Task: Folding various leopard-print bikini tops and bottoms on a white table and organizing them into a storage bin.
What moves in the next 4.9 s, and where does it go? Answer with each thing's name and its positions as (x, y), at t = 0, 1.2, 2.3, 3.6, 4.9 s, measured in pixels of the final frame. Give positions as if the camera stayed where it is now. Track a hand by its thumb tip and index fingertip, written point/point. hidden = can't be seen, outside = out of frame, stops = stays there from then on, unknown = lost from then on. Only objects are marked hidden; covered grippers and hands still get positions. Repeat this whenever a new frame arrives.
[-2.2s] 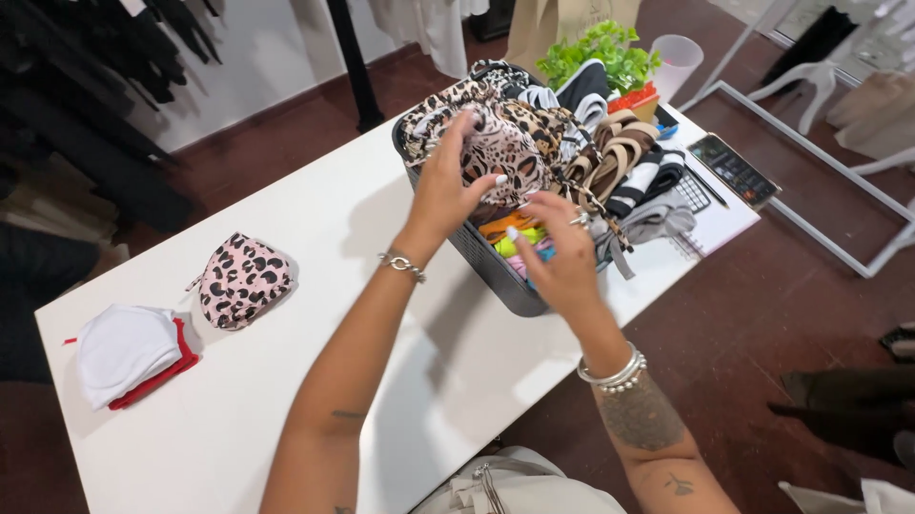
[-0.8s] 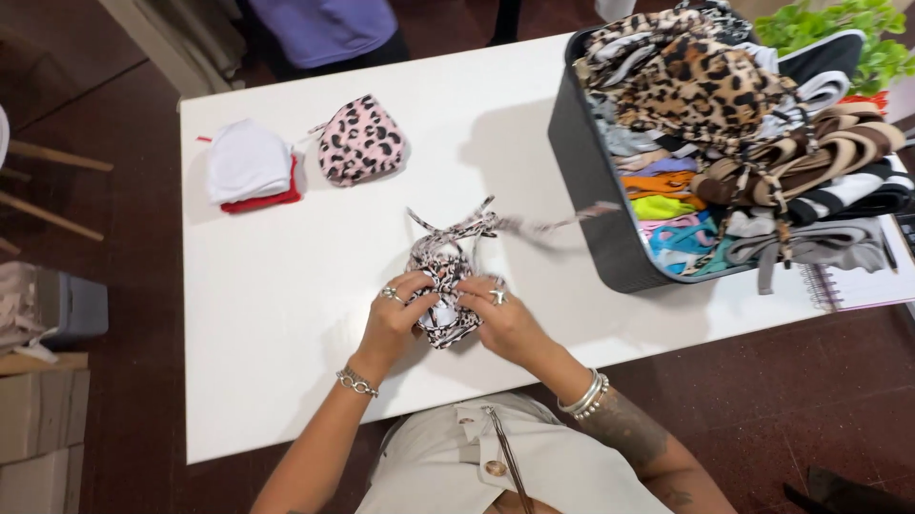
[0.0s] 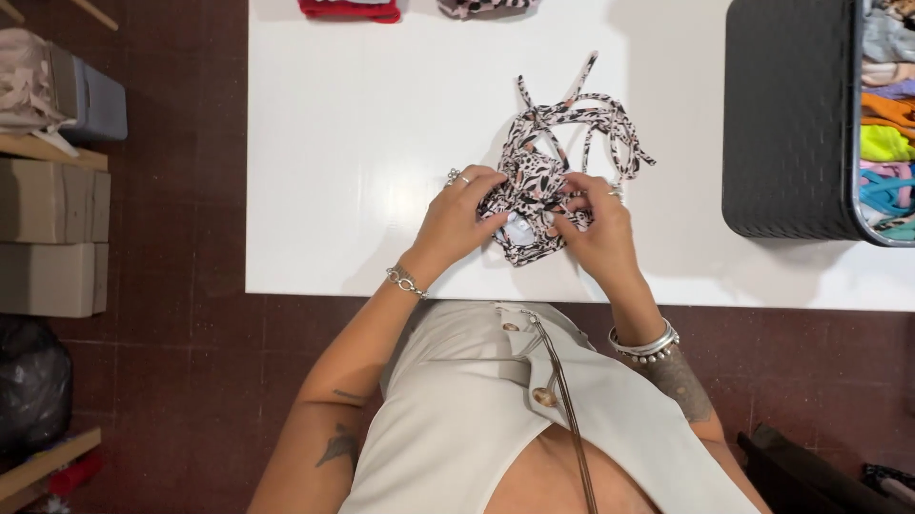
pale pink animal-print bikini top: (532, 204) (563, 174) (585, 190) (566, 226) (541, 239)
left hand: (505, 217)/(503, 182) (508, 171)/(502, 138) (478, 197)/(488, 146) (559, 252)/(553, 193) (528, 285)/(561, 235)
right hand: (555, 222)/(567, 178) (608, 159)/(611, 132) (720, 182)/(704, 152) (649, 230)/(664, 202) (584, 255)/(567, 244)

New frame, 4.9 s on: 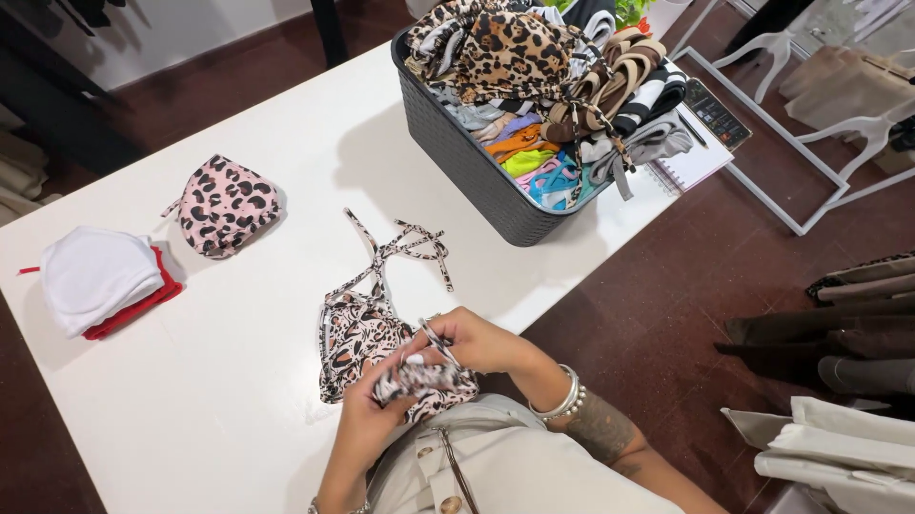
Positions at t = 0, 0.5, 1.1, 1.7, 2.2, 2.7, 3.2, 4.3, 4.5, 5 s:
pale pink animal-print bikini top: (389, 364) (387, 360) (383, 358) (295, 373) (274, 398) (365, 329) (437, 344) (618, 278) (673, 248) (732, 230)
left hand: (413, 403)/(406, 346) (394, 408)/(419, 370) (408, 378)/(392, 361) (218, 408)/(190, 425) (180, 441)/(155, 441) (300, 372)/(285, 348) (412, 287)/(421, 271) (594, 262)/(597, 258) (633, 227)/(644, 230) (739, 234)/(702, 223)
right hand: (419, 356)/(408, 354) (443, 312)/(431, 304) (427, 342)/(398, 347) (418, 355)/(392, 339) (398, 343)/(377, 335) (407, 298)/(388, 282) (460, 322)/(465, 305) (651, 266)/(670, 263) (704, 239)/(724, 232) (746, 200)/(759, 210)

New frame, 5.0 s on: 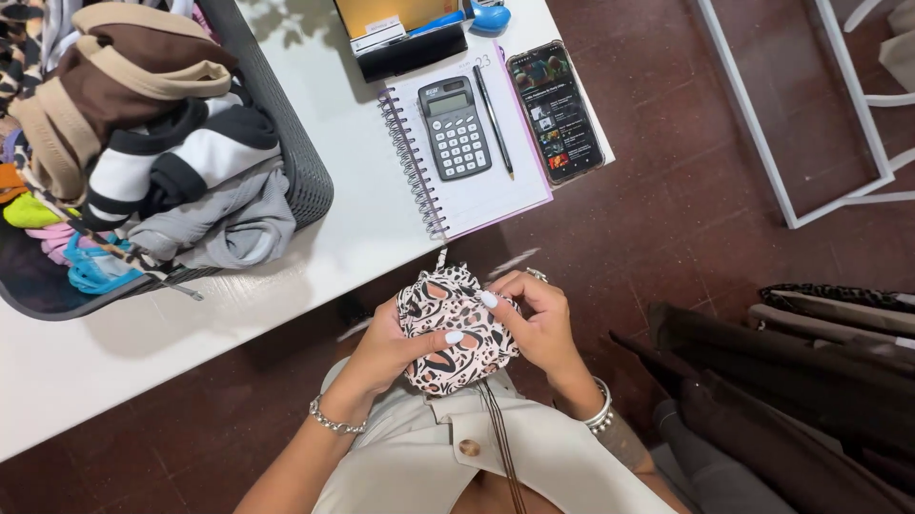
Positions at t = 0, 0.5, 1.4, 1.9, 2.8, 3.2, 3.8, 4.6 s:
pale pink animal-print bikini top: (455, 331) (512, 346) (475, 344) (331, 359) outside outside (5, 425) outside
left hand: (460, 339)/(448, 298) (530, 352)/(520, 306) (477, 372)/(476, 322) (210, 444)/(205, 406) outside (24, 498)/(58, 445) outside outside
right hand: (486, 296)/(501, 313) (520, 292)/(509, 280) (510, 275)/(437, 291) (442, 311)/(428, 300) (46, 427)/(7, 416) outside (44, 403)/(6, 407) outside

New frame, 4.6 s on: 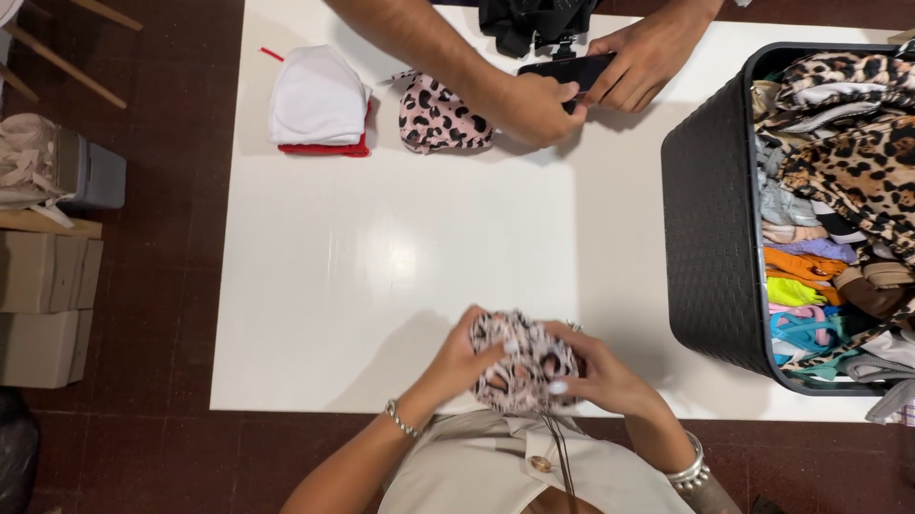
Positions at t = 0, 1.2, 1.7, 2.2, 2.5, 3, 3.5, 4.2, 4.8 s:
pale pink animal-print bikini top: (520, 363) (513, 311) (532, 237) (592, 271) (592, 278) (531, 275) (498, 205) (473, 49) (468, 76)
left hand: (512, 341)/(497, 326) (498, 321)/(485, 262) (514, 231)/(512, 182) (572, 264)/(579, 213) (578, 276)/(572, 217) (504, 269)/(509, 230) (488, 209)/(488, 156) (460, 43)/(467, 20) (462, 55)/(459, 45)
right hand: (538, 383)/(525, 328) outside unknown

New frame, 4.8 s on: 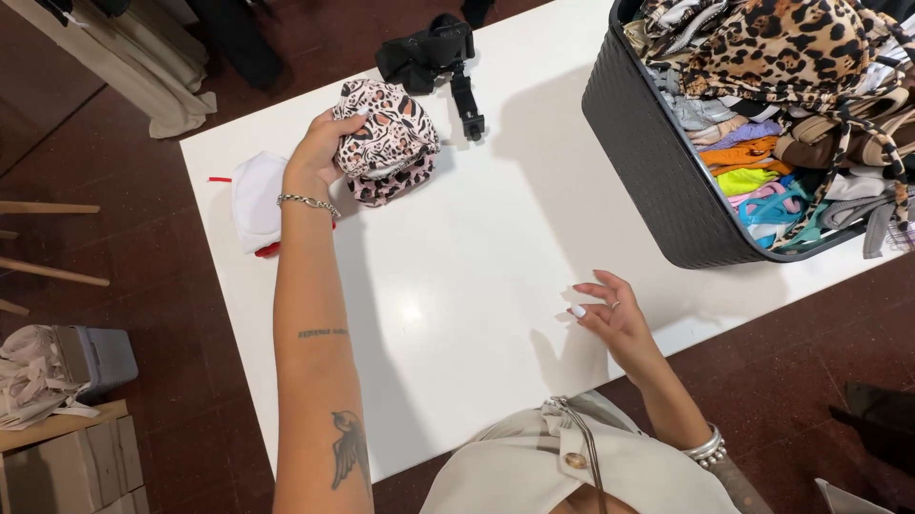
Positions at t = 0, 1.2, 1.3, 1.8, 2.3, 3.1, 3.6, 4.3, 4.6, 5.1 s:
pale pink animal-print bikini top: (383, 131) (384, 154) stops
brown leopard-print bikini top: (779, 49) (746, 68) (734, 96) (539, 269) (523, 255) stops
brown leopard-print bikini bottom: hidden hidden hidden (541, 237) (545, 262) (547, 283) (539, 284) (559, 277) (551, 281) (545, 290)
left hand: (369, 117)/(364, 110) (460, 220)/(426, 156) (468, 256)/(429, 184) (507, 279)/(518, 253) (500, 290)/(500, 263) (494, 289)/(498, 260) (472, 264)/(457, 248) (549, 289)/(554, 280) (526, 262)/(544, 252) (519, 373)/(522, 376)
right hand: (581, 314)/(598, 273) (750, 101)/(782, 87) (732, 140)/(769, 129) (565, 279)/(555, 262) (575, 286)/(579, 266) (568, 370)/(565, 360) (557, 313)/(551, 306) (573, 298)/(569, 297) (582, 293)/(577, 292) (572, 314)/(567, 309)

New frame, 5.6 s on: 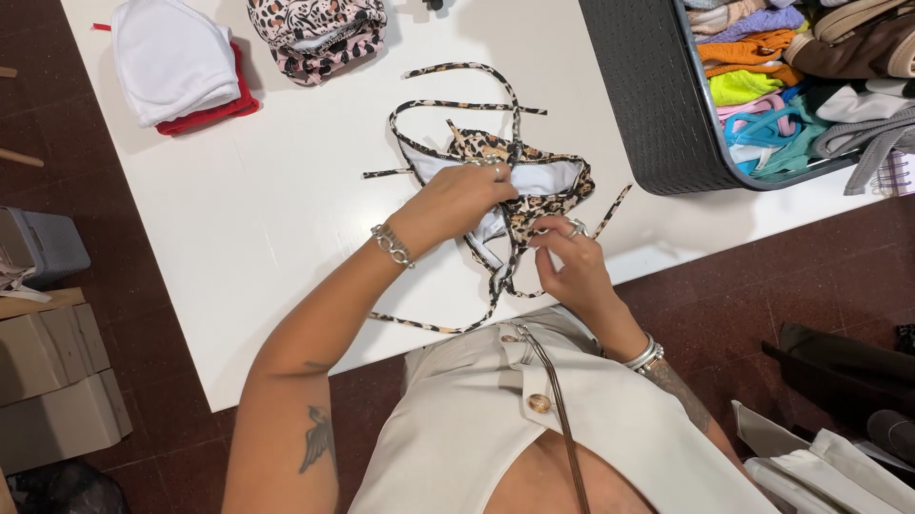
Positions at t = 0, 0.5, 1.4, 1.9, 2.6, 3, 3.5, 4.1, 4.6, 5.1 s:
brown leopard-print bikini bottom: (512, 200) (515, 198) (511, 197) (548, 193) (534, 232) (556, 224) (516, 125) (504, 92) (492, 187) (503, 183)
left hand: (484, 200)/(514, 195) (492, 156)/(509, 167) (446, 210)/(451, 203) (437, 139)/(460, 143) (437, 223)/(407, 203) (437, 207)/(435, 187) (396, 104)/(365, 95) (365, 80)/(361, 72) (426, 240)/(444, 227) (501, 203)/(514, 183)
right hand: (541, 244)/(529, 248) (531, 237)/(538, 235) (528, 262)/(517, 250) (656, 231)/(636, 201) (654, 252)/(672, 242) (687, 213)/(711, 206) (684, 97)/(699, 63) (673, 90)/(673, 65) (536, 198)/(518, 182) (527, 200)/(502, 183)

